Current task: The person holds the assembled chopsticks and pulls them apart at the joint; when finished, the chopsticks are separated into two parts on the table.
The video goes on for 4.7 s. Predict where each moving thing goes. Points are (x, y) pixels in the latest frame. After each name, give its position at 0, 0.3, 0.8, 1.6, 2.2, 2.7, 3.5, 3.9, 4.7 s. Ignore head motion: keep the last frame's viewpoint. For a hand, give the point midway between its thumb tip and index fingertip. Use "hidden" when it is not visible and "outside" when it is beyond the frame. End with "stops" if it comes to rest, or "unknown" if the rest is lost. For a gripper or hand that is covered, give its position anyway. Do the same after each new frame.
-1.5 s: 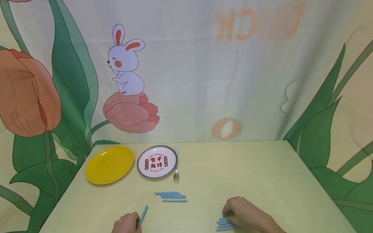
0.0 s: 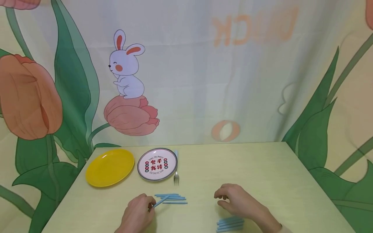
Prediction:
light blue chopstick thick handle half: (160, 201) (167, 197) (177, 193) (188, 191) (196, 193) (199, 194) (201, 196) (199, 195) hidden
light blue chopstick thin tip half: hidden hidden hidden (162, 199) (167, 197) (171, 197) (173, 197) (172, 195) hidden
left hand: (157, 200) (162, 196) (171, 191) (181, 188) (187, 188) (190, 190) (191, 191) (188, 190) unknown
right hand: (214, 195) (211, 190) (208, 187) (202, 186) (199, 189) (197, 190) (199, 191) (201, 189) unknown

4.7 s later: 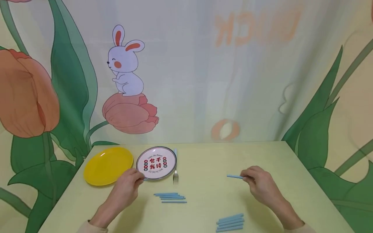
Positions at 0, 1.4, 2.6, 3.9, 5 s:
light blue chopstick thick handle half: hidden (226, 190) (227, 198) (226, 211) (225, 217)
light blue chopstick thin tip half: hidden (155, 188) (163, 190) stops

